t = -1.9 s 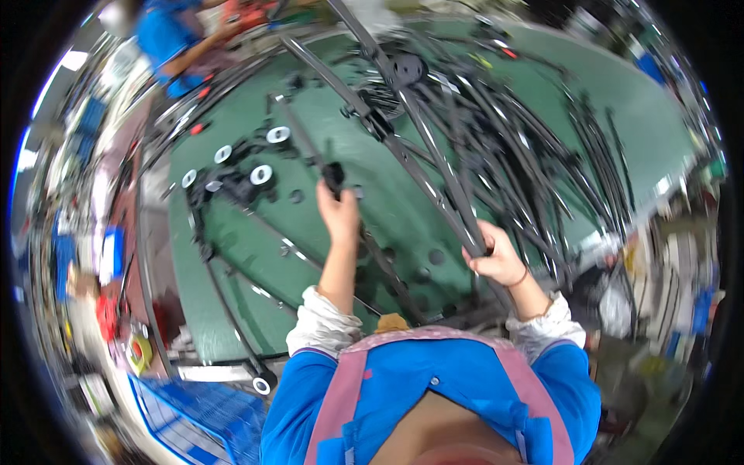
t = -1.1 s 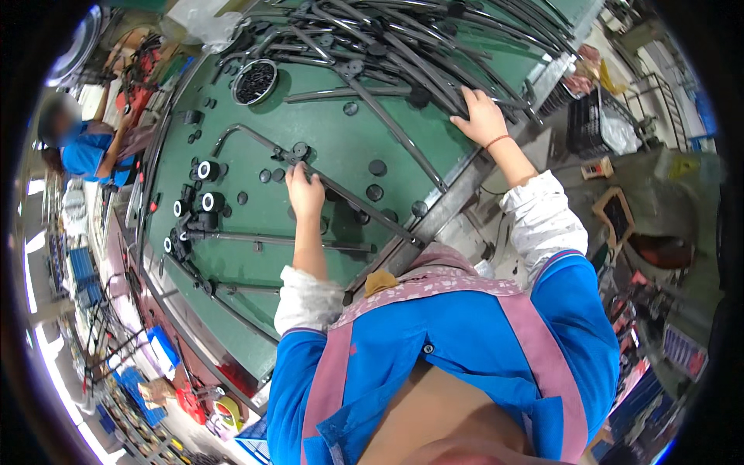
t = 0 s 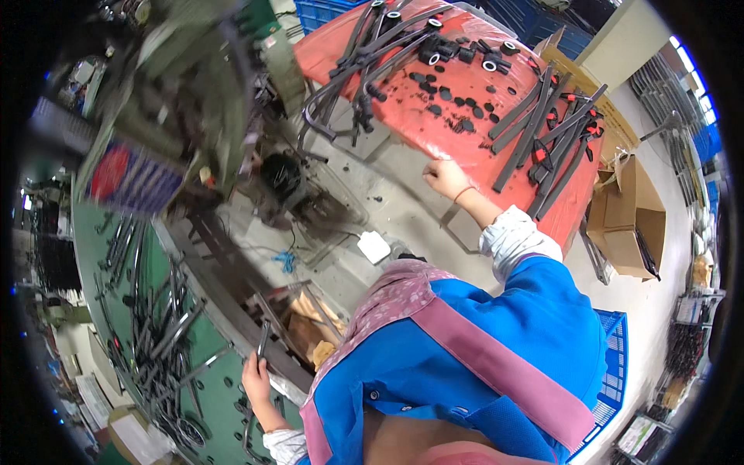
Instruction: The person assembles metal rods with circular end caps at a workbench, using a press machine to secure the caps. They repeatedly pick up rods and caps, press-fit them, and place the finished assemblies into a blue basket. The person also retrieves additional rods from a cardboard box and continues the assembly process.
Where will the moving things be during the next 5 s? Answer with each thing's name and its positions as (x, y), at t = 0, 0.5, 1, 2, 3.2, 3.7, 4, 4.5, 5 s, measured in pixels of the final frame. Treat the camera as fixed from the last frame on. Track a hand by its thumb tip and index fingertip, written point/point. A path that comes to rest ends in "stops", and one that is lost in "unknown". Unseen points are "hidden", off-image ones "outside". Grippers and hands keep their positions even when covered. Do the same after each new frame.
bent grey tube with round black bracket: (255, 374) (250, 394) (250, 395) (250, 395) (227, 370) (230, 365) (236, 370) (241, 380) (240, 379)
left hand: (261, 361)/(254, 351) (259, 372)/(250, 366) (265, 368)/(255, 364) (268, 367)/(257, 363) (248, 314)/(237, 297) (248, 318)/(238, 301) (252, 325)/(241, 308) (258, 333)/(247, 318) (254, 333)/(243, 318)
right hand: (426, 177)/(426, 174) (457, 125)/(462, 123) (286, 155)/(286, 150) (250, 151)/(247, 147) (265, 190)/(261, 184) (270, 193)/(269, 187) (411, 104)/(417, 91) (247, 165)/(247, 160) (244, 160)/(244, 158)

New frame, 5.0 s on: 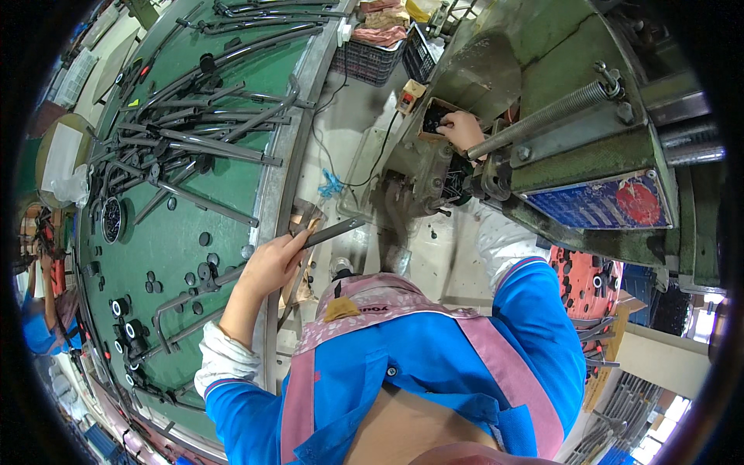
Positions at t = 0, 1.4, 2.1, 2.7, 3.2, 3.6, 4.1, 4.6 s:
bent grey tube with round black bracket: (238, 274) (276, 260) (349, 293) (372, 295) (377, 298) (338, 324) (332, 344) (306, 319)
black hinge joint with white ring: hidden (600, 255) (600, 255) (600, 255) (599, 231) (600, 233) (602, 237) (603, 240)
black hinge joint with white ring: hidden hidden (664, 283) (589, 248) (574, 281) stops
left hand: (300, 255)/(306, 232) (329, 239)/(342, 218) (394, 266)/(393, 249) (405, 280)/(405, 263) (414, 281)/(415, 265) (407, 289)/(403, 270) (406, 293)/(403, 275) (396, 276)/(393, 255)
right hand: (444, 123)/(444, 121) (434, 199)/(436, 185) (637, 348)/(640, 339) (579, 253)/(584, 252) (594, 226)/(595, 226) (583, 203)/(588, 201) (586, 205)/(593, 201) (615, 242)/(611, 229)

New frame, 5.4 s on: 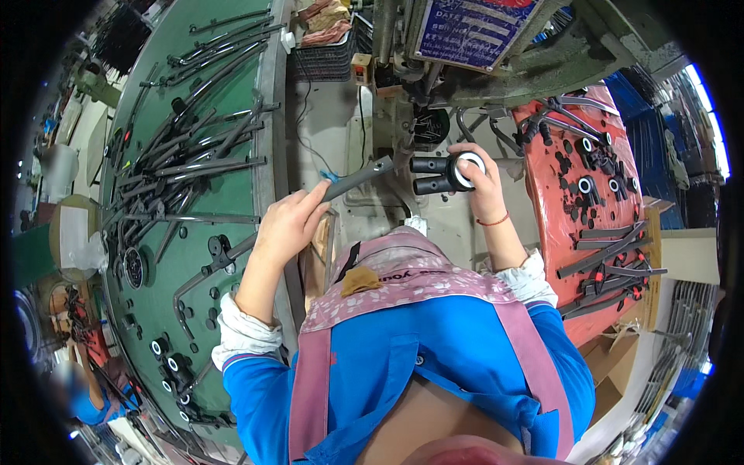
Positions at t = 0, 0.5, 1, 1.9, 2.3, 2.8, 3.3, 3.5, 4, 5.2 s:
bent grey tube with round black bracket: (246, 245) (250, 234) (261, 229) (266, 168) (271, 170) (260, 174) (264, 175) (265, 173) (259, 210) (294, 259)
black hinge joint with white ring: (453, 172) (457, 162) (461, 156) (434, 132) (438, 137) (441, 135) (455, 134) (457, 132) (460, 161) (425, 195)
left hand: (326, 206)/(327, 182) (336, 205)/(340, 179) (348, 200)/(355, 173) (353, 147)/(359, 127) (356, 151)/(361, 134) (335, 159)/(335, 139) (334, 163)/(329, 145) (335, 161)/(331, 144) (337, 197)/(328, 177) (356, 243)/(345, 232)
right hand: (460, 163)/(451, 151) (459, 152)/(447, 142) (462, 146)/(448, 139) (441, 117)/(442, 108) (444, 136)/(438, 124) (453, 130)/(445, 120) (467, 133)/(461, 113) (466, 134)/(462, 115) (467, 124)/(456, 128) (412, 68)/(412, 64)

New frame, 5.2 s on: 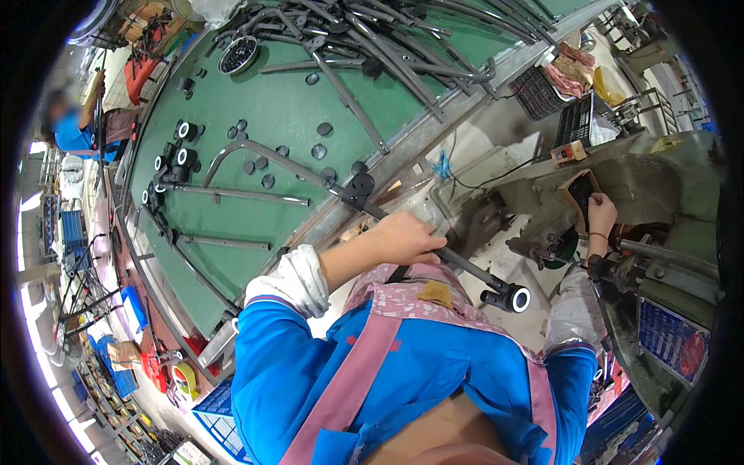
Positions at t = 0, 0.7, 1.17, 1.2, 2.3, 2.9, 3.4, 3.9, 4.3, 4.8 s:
bent grey tube with round black bracket: (379, 214) (384, 195) (383, 192) (378, 192) (352, 160) (344, 138) (348, 145) (345, 145) (345, 148) (408, 144)
black hinge joint with white ring: (510, 299) (507, 304) (502, 305) (500, 304) (485, 268) (484, 234) (475, 230) (465, 232) (473, 242) (539, 280)
bent grey tube with black end fitting: (227, 193) (227, 193) (227, 193) (227, 193) (210, 198) (236, 199) (320, 203) (334, 198) (371, 209) (530, 270)
left hand: (433, 262)/(435, 244) (431, 251)/(442, 234) (427, 249)/(441, 232) (426, 250)/(439, 232) (270, 202)/(278, 186) (339, 195)/(347, 178) (365, 210)/(379, 192) (380, 220)/(395, 205) (360, 206)/(369, 187) (420, 220)/(427, 197)
right hand: (592, 196)/(594, 194) (577, 257)/(578, 255) (563, 252)/(568, 246) (562, 252)/(568, 246) (498, 258)/(492, 250) (500, 222)/(494, 210) (487, 217)/(482, 210) (470, 225)/(467, 214) (477, 240)/(478, 225) (542, 280)/(545, 261)

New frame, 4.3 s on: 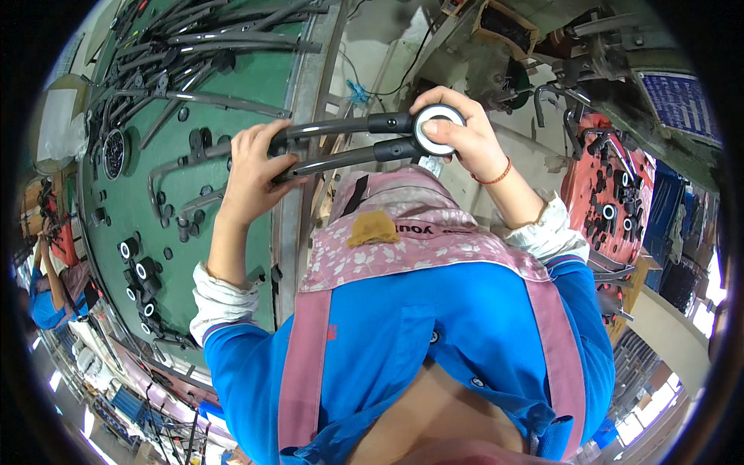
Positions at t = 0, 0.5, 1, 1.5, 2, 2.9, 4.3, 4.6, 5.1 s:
bent grey tube with round black bracket: (238, 145) (286, 91) (334, 33) (329, 43) (328, 55) (308, 45) (314, 178) (345, 168) (346, 161)
black hinge joint with white ring: (425, 131) (517, 124) (537, 100) (517, 95) (533, 89) (534, 92) (546, 176) (532, 176) (529, 195)
bent grey tube with black end fitting: (265, 181) (372, 116) (459, 59) (413, 59) (340, 74) (338, 73) (336, 196) (380, 193) (381, 193)
left hand: (299, 183)/(292, 160) (359, 150)/(349, 124) (432, 94)/(417, 69) (421, 93)/(401, 75) (369, 82)/(388, 45) (349, 77)/(362, 38) (384, 192)/(395, 162) (371, 188)/(385, 160) (370, 186)/(389, 157)
right hand: (427, 126)/(417, 113) (521, 121)/(509, 102) (550, 92)/(550, 78) (533, 76)/(536, 66) (544, 91)/(543, 76) (548, 92)/(549, 78) (512, 31)/(512, 27) (537, 73)/(532, 73) (516, 87)/(512, 87)

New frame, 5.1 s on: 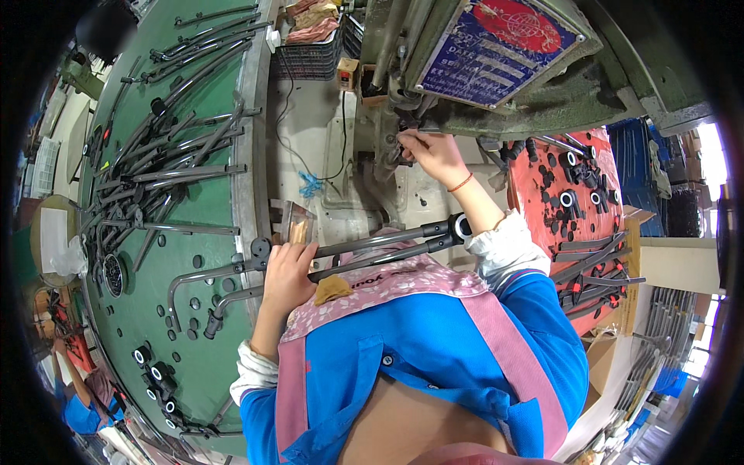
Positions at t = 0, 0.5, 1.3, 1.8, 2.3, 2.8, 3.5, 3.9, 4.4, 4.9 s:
bent grey tube with round black bracket: (284, 258) (277, 247) (291, 237) (317, 214) (385, 183) (383, 222) (412, 233) (410, 242) (409, 246) (411, 228)
black hinge joint with white ring: (453, 230) (440, 217) (461, 210) (502, 211) (561, 211) (539, 232) (526, 248) (518, 237) (509, 232) hidden
bent grey tube with black end fitting: (305, 279) (295, 270) (308, 260) (332, 240) (386, 211) (382, 246) (414, 251) (420, 260) (417, 262) (416, 246)
grey tube with red and black latch: hidden hidden hidden hidden (603, 249) (603, 249) (600, 259) (621, 231) (617, 224) (613, 238)
left hand: (310, 273)/(315, 246) (299, 255)/(307, 232) (328, 256)/(325, 223) (351, 242)/(358, 203) (353, 217)/(351, 151) (351, 243)/(347, 191) (386, 237)/(390, 204) (394, 264)/(390, 220) (379, 258)/(392, 224) (374, 225)/(395, 200)
right hand: (401, 140)/(401, 140) (477, 106)/(471, 96) (480, 64)/(477, 57) (410, 229)/(383, 200) (474, 211)/(453, 176) (456, 249)/(453, 217) (547, 274)/(549, 262) (555, 222)/(557, 210) (542, 204)/(553, 195) (537, 219)/(546, 210)

